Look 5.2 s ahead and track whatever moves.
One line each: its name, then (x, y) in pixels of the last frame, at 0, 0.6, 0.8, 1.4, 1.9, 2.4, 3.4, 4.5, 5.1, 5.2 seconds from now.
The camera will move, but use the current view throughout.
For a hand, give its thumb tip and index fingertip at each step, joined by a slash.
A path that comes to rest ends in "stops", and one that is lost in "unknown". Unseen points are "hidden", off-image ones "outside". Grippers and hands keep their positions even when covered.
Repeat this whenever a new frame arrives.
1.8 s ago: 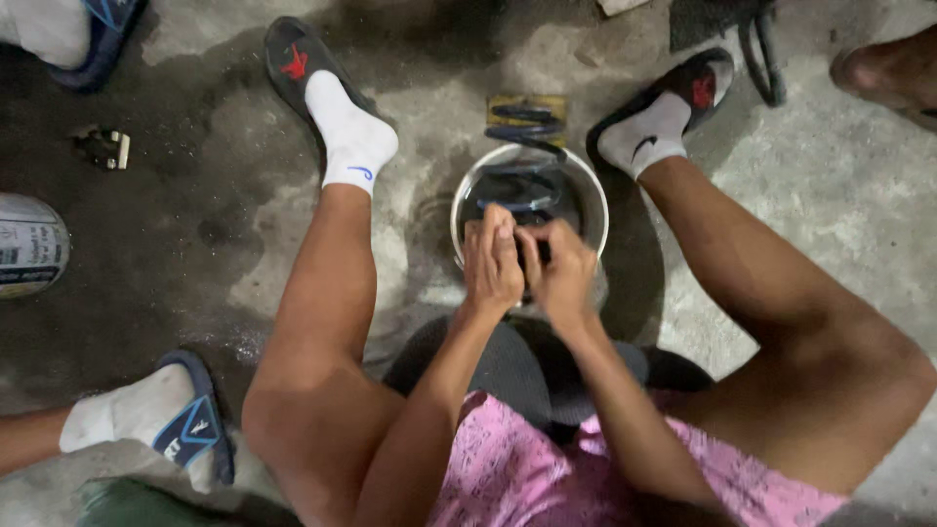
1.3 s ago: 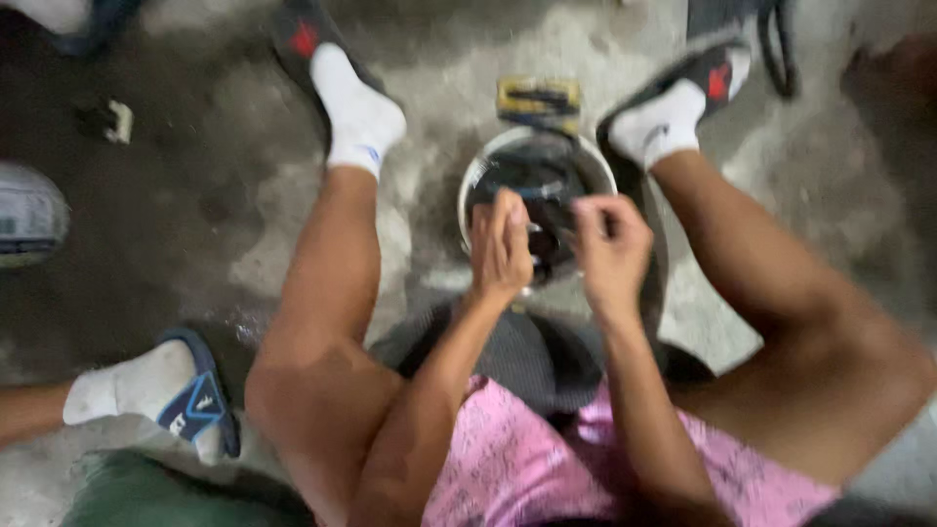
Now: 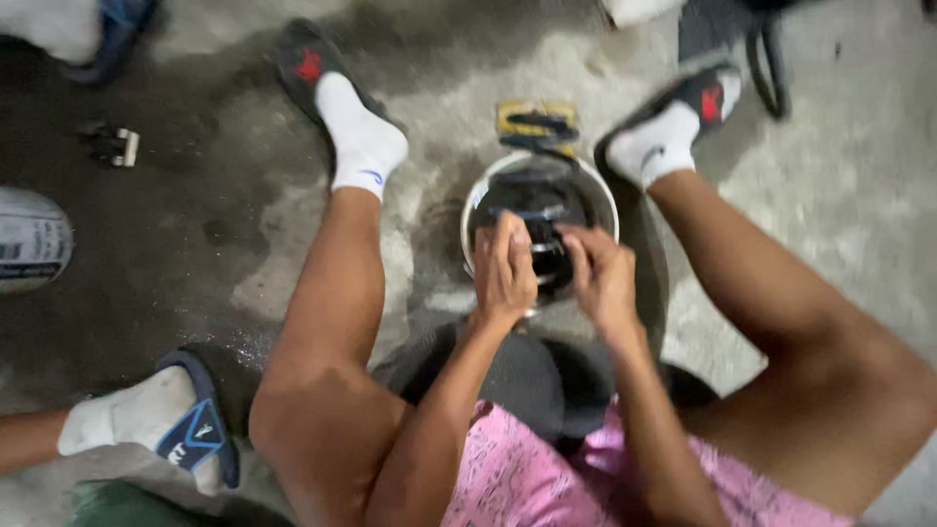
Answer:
small dark piece of sandpaper: (564, 239) (563, 236) (543, 250) hidden hidden (532, 233) (552, 229) (531, 222) (568, 219) (568, 222)
left hand: (520, 233)/(523, 233) (510, 231)/(514, 238) (504, 229)/(509, 238) (500, 205)/(504, 212) (506, 200)/(507, 212) (507, 207)/(508, 213) (513, 203)/(498, 204) (514, 259)/(500, 246) (511, 255)/(515, 260) (512, 253)/(515, 257)
right hand: (562, 242)/(552, 231) (562, 242)/(553, 233) (555, 251)/(547, 233) (589, 234)/(599, 238) (581, 264)/(594, 262) (532, 244)/(534, 225) (533, 238)/(547, 227) (515, 227)/(545, 224) (543, 231)/(555, 215) (540, 229)/(561, 215)

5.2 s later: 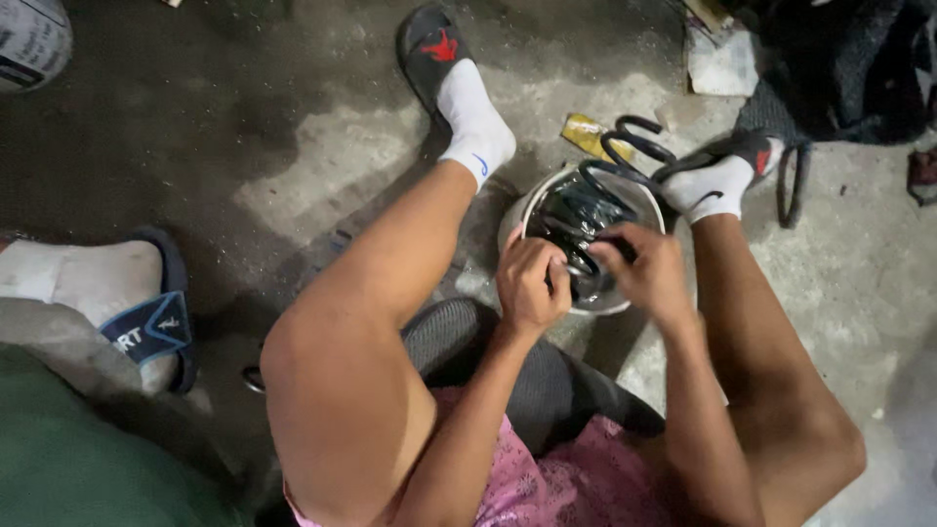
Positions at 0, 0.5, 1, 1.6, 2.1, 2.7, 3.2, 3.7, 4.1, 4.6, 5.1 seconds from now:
small dark piece of sandpaper: (616, 247) (600, 251) (591, 252) (577, 249) (587, 245) (600, 240) (584, 240) (570, 240) (573, 238) (562, 233) (567, 230)
left hand: (558, 256)/(558, 262) (548, 266)/(552, 267) (541, 265)/(546, 267) (543, 262)/(547, 265) (543, 262)/(549, 261) (542, 258)/(547, 257) (540, 259)/(546, 257) (537, 259)/(542, 255) stops
right hand: (590, 245)/(610, 239) (575, 243)/(594, 244) (563, 249)/(585, 252) (550, 242)/(584, 243) (606, 269)/(610, 268) (589, 248)/(597, 233) (558, 239)/(574, 229) (556, 237)/(578, 231) (551, 239)/(579, 235) (547, 229)/(585, 238) (548, 236)/(573, 238)

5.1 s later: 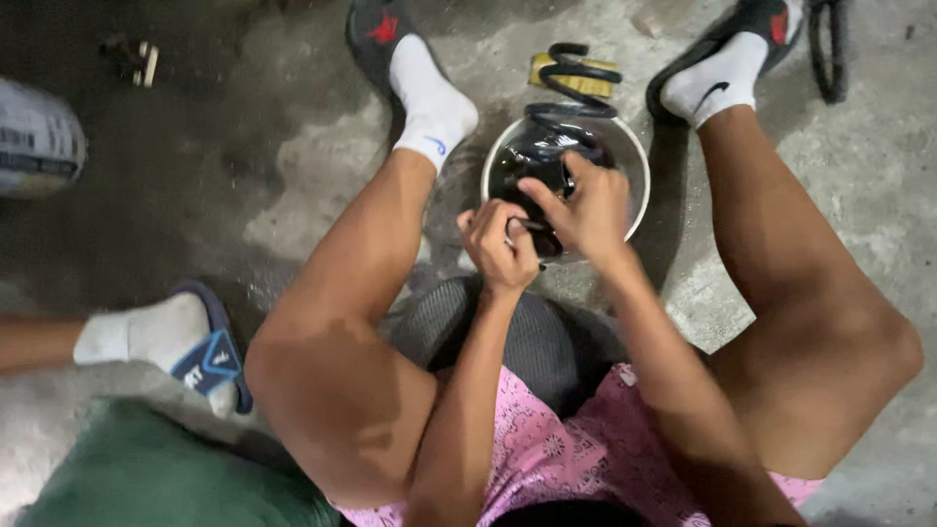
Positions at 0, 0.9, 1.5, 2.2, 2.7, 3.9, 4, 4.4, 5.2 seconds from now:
black metal coil spring: (556, 148) (556, 149) (559, 149) (556, 151) (556, 148) (569, 130) (567, 125) (566, 137) (557, 162)
small dark piece of sandpaper: (552, 179) (559, 170) (550, 192) (581, 186) hidden (712, 136) (752, 126) (629, 183) (620, 194)
left hand: (521, 222)/(522, 218) (525, 221)/(524, 218) (520, 225)/(521, 220) (523, 227)/(522, 221) (524, 227)/(520, 220) (541, 189)/(542, 187) (546, 182)/(545, 179) (538, 186)/(539, 193) (524, 228)/(525, 234)
right hand: (534, 191)/(562, 185) (537, 184)/(573, 179) (532, 198)/(567, 194) (549, 199)/(584, 187) (526, 196)/(562, 195) (714, 159)/(750, 156) (773, 139)/(807, 108) (646, 184)/(621, 173) (625, 210)/(625, 199)

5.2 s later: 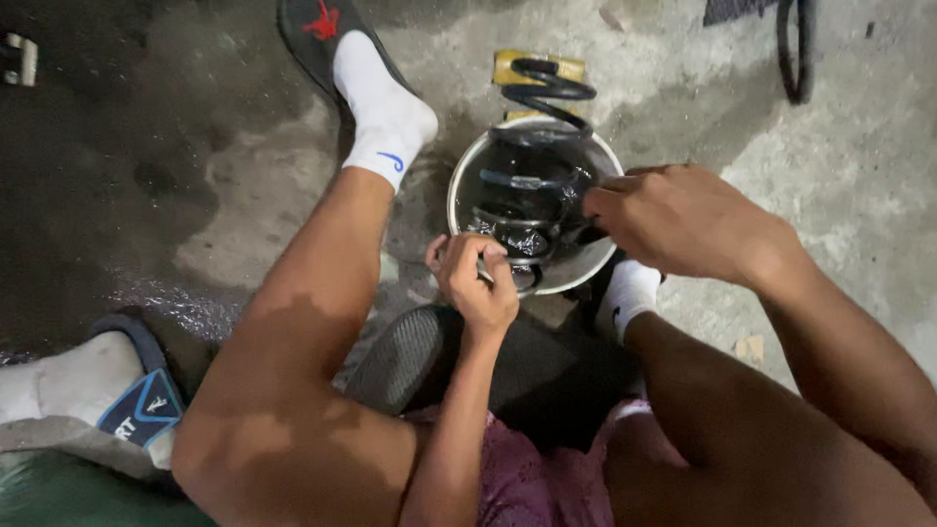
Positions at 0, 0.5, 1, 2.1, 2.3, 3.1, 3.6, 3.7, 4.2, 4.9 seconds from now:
small dark piece of sandpaper: (597, 214) (566, 216) (550, 212) (527, 211) (538, 208) (552, 218) (557, 216) (559, 215) (574, 206) (546, 199)
left hand: (494, 248)/(496, 254) (495, 253)/(493, 258) (500, 250)/(500, 257) (504, 244)/(504, 251) (501, 247)/(503, 253) (517, 248)/(513, 255) (505, 245)/(502, 243) stops
right hand: (603, 232)/(603, 218) (555, 233)/(559, 212) (580, 221)/(539, 198) (516, 225)/(515, 195) (524, 227)/(527, 200) (546, 237)/(533, 210) (556, 233)/(536, 210) (545, 223)/(538, 209) (554, 220)/(546, 208) (530, 219)/(555, 214)

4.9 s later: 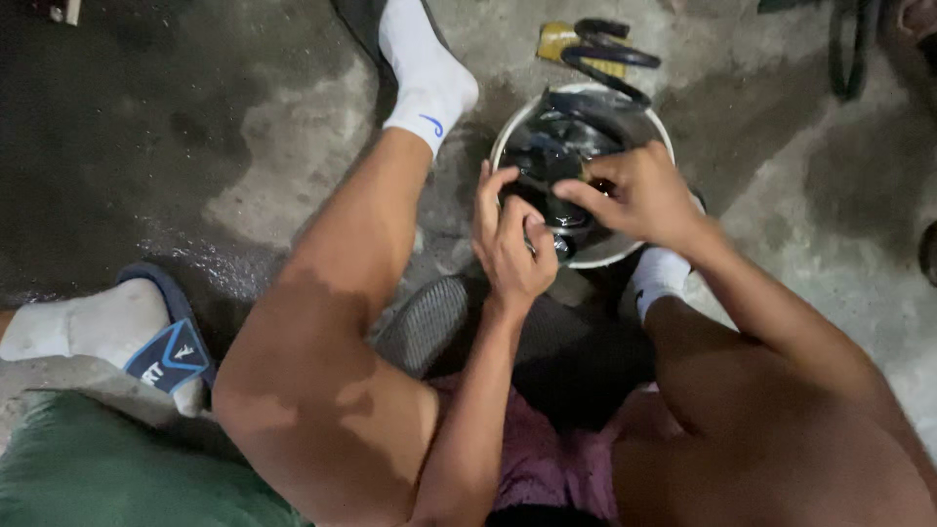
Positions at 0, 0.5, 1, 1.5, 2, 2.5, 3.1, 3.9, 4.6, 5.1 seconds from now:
black metal coil spring: (574, 141) (571, 146) (564, 152) (559, 157) (561, 153) (564, 160) (574, 146) (593, 135) (585, 129) (578, 130)
small dark piece of sandpaper: (583, 177) (625, 201) (607, 197) (587, 193) (613, 190) (591, 205) (618, 184) (615, 160) (663, 152) hidden
left hand: (536, 217)/(531, 216) (535, 216)/(530, 219) (521, 228)/(521, 229) (516, 230)/(516, 232) (516, 229)/(518, 231) (523, 228)/(520, 234) (526, 223)/(527, 221) (549, 207)/(545, 209) (550, 194)/(541, 198) (533, 214)/(534, 200)
right hand: (565, 196)/(590, 193) (644, 215)/(633, 202) (595, 239)/(589, 231) (572, 204)/(599, 198) (596, 206)/(610, 173) (587, 236)/(578, 199) (618, 209)/(605, 173) (638, 196)/(601, 156) (683, 194)/(667, 161) (623, 196)/(626, 188)

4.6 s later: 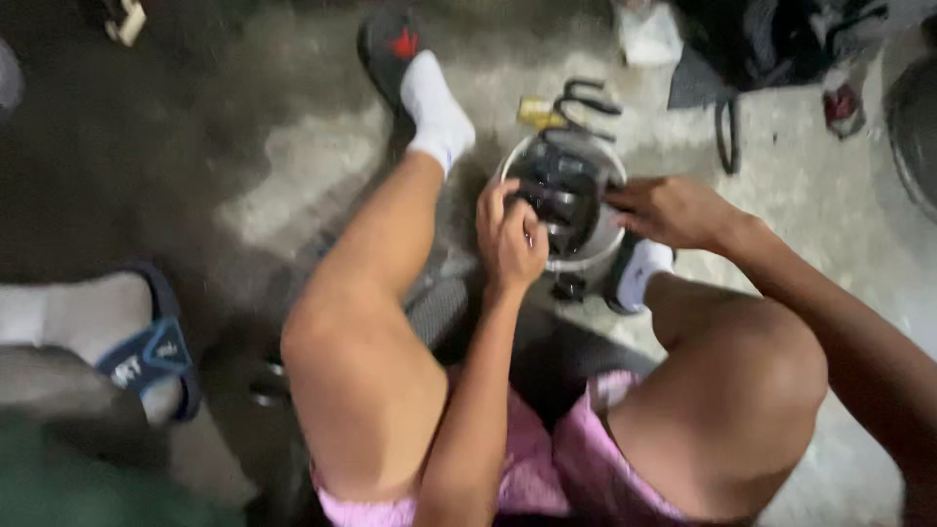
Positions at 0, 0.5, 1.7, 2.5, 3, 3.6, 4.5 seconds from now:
black metal coil spring: (561, 170) (554, 171) (529, 186) (526, 192) (538, 200) (547, 192) (556, 186)
small dark piece of sandpaper: (612, 198) hidden (539, 222) (541, 226) (580, 222) (569, 230) hidden
left hand: (533, 219)/(525, 222) (519, 234)/(518, 225) (522, 217)/(511, 218) (523, 210)/(500, 223) (521, 207)/(504, 222) (532, 191)/(518, 216) (545, 206)/(533, 216)
right hand: (628, 229)/(615, 206) (579, 238)/(580, 233) (535, 228)/(543, 208) (562, 230)/(559, 215) (583, 223)/(581, 210) (566, 235)/(570, 228) (561, 241)/(566, 240)

